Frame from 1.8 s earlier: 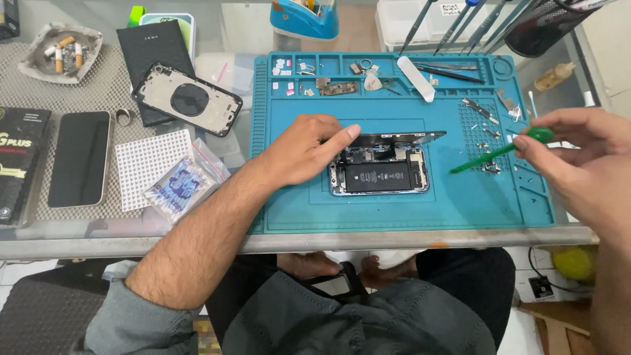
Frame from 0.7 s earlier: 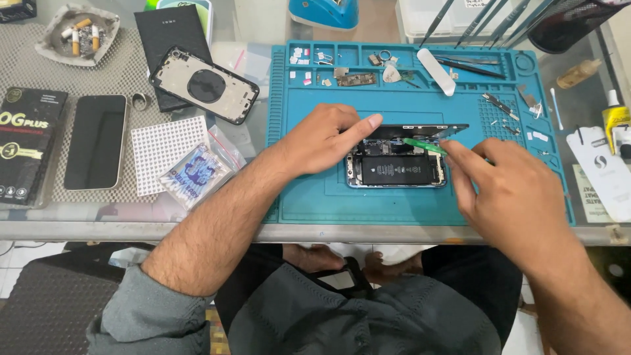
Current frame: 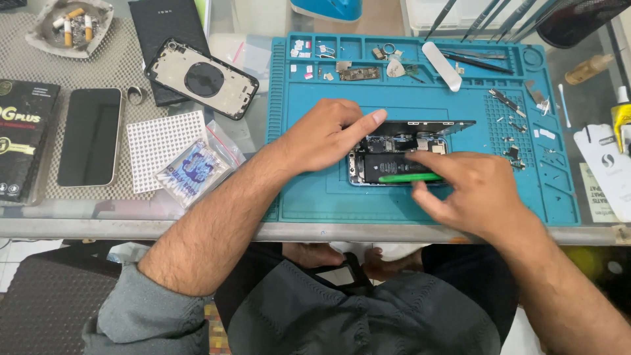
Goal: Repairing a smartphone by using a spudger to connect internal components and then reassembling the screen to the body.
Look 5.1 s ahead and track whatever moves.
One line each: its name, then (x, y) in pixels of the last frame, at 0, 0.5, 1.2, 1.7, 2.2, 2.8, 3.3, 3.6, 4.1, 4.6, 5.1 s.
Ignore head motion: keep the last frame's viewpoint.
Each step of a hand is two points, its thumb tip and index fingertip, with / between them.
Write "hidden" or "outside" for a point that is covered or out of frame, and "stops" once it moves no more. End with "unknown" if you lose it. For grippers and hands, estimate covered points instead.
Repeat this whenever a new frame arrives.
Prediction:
green plastic spudger: (419, 177) (402, 175) (397, 175) (413, 155) (390, 152) (387, 152) (382, 153) (388, 152) (398, 168) (381, 172) (376, 173)
right hand: (419, 180)/(411, 159) (400, 186)/(395, 155) (393, 186)/(398, 155) (423, 164)/(420, 150) (400, 160)/(403, 151) (400, 155)/(409, 166) (399, 158)/(403, 163) (399, 162)/(402, 156) (415, 176)/(409, 164) (384, 178)/(371, 146) (377, 177)/(372, 150)

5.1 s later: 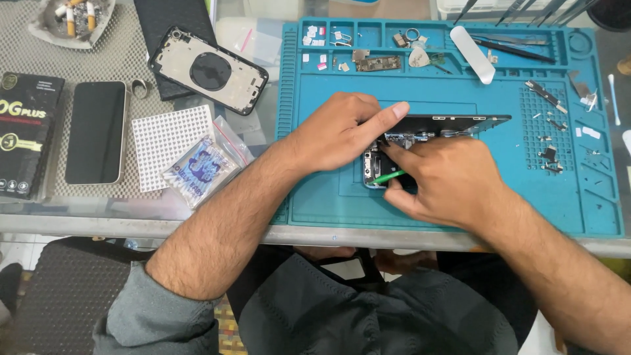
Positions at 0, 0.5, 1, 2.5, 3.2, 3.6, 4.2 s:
green plastic spudger: (394, 175) (431, 167) (401, 149) (405, 173) (400, 171) (400, 170) (397, 176)
right hand: (395, 179)/(391, 149) (442, 180)/(436, 159) (429, 158)/(413, 148) (421, 181)/(417, 175) (404, 172)/(392, 151) (403, 170)/(391, 148) (398, 171)/(393, 151)

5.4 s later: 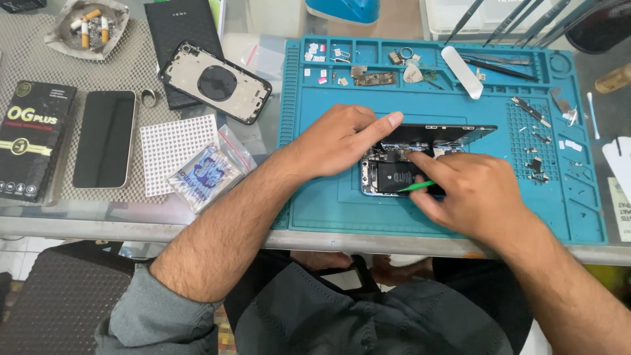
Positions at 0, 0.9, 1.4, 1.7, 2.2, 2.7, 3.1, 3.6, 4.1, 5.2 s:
green plastic spudger: (422, 185) (454, 188) (443, 187) (437, 187) (416, 186) (392, 175) (392, 174) (518, 53) (496, 67) (496, 67)
left hand: (399, 116)/(352, 148) (399, 118)/(352, 150) (399, 118)/(352, 148) (398, 118)/(352, 150) (398, 121)/(359, 157) (398, 122)/(360, 158) (398, 122)/(363, 158) (398, 121)/(352, 150) (398, 120)/(350, 150) (394, 119)/(364, 158)
right hand: (418, 184)/(410, 158) (450, 186)/(442, 165) (437, 187)/(433, 161) (434, 188)/(433, 161) (414, 170)/(412, 162) (396, 166)/(392, 154) (393, 160)/(394, 154) (519, 65)/(507, 39) (502, 79)/(501, 79) (378, 169)/(379, 163)

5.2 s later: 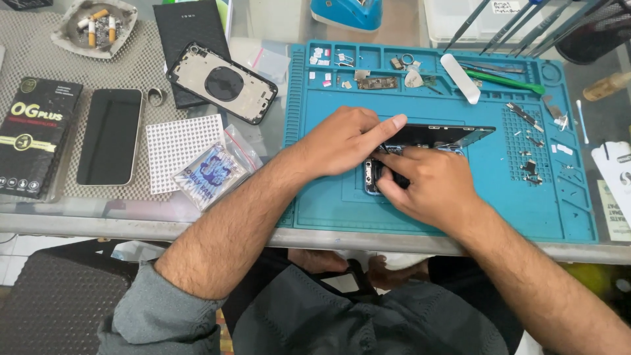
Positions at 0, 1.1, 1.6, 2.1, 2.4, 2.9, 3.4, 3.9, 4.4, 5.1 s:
blue-capped precision screwdriver: (511, 24) (511, 24) (511, 24) (511, 24) (511, 24) (515, 13) (524, 12) outside (461, 84) (398, 114)
left hand: (400, 120)/(369, 158) (401, 119)/(365, 157) (401, 120)/(355, 148) (398, 119)/(360, 154) (396, 118)/(362, 154) (397, 116)/(359, 152) (397, 115)/(363, 154) (396, 114)/(382, 147) (399, 114)/(357, 145) (397, 111)/(370, 154)
right hand: (383, 169)/(383, 163) (406, 179)/(397, 168) (590, 39)/(578, 35) (473, 48)/(477, 28) (455, 36)/(455, 26) (494, 34)/(501, 42) (491, 32)/(497, 27) (502, 19)/(507, 23) (416, 146)/(468, 63) (383, 149)/(406, 117)

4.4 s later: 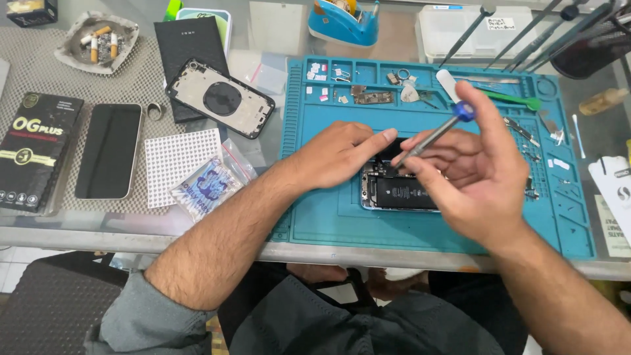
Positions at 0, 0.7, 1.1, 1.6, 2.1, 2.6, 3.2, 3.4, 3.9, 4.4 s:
blue-capped precision screwdriver: (434, 137) (389, 152) (389, 166) (389, 162) (381, 155) (379, 155) (371, 152) stops
opened smartphone with hinged screen: (411, 178) (412, 177) (410, 172) (401, 166) stops
left hand: (394, 131)/(353, 161) (392, 129)/(366, 170) (391, 129)/(356, 166) (386, 128)/(352, 164) (386, 128)/(360, 168) (386, 126)/(358, 169) (386, 127)/(371, 170) (386, 127)/(374, 170) (387, 127)/(357, 165) (387, 127)/(353, 163)
right hand: (410, 165)/(459, 86) (378, 165)/(400, 136) (375, 185)/(413, 155) (386, 183)/(414, 156) (378, 174)/(402, 145) (380, 171)/(398, 145) (374, 169)/(384, 145) (381, 165)/(385, 141) (393, 161)/(390, 143) (393, 164)/(390, 142)

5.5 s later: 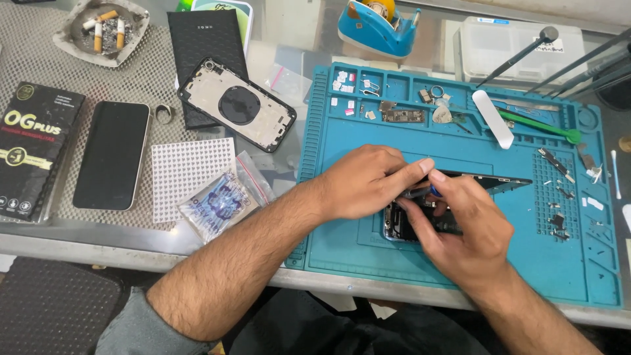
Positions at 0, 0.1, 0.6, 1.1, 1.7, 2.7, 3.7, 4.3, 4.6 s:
blue-capped precision screwdriver: (417, 193) (417, 193) (418, 194) (419, 193) (419, 193) (419, 191) (590, 205) (599, 158) (592, 157)
opened smartphone with hinged screen: (441, 208) (440, 208) (441, 209) (441, 208) (440, 208) (441, 208) (448, 215) (454, 216) (456, 217)
left hand: (429, 164)/(396, 200) (429, 164)/(398, 200) (429, 165)/(392, 200) (429, 163)/(395, 200) (428, 164)/(393, 200) (427, 165)/(395, 201) (432, 162)/(382, 189) (434, 162)/(406, 193) (433, 162)/(389, 195)
right hand: (406, 197)/(431, 174) (406, 198)/(431, 175) (408, 198)/(435, 177) (408, 199)/(435, 177) (409, 197)/(434, 176) (407, 199)/(434, 174) (539, 211)/(605, 206) (577, 167)/(581, 155) (577, 164)/(583, 153)

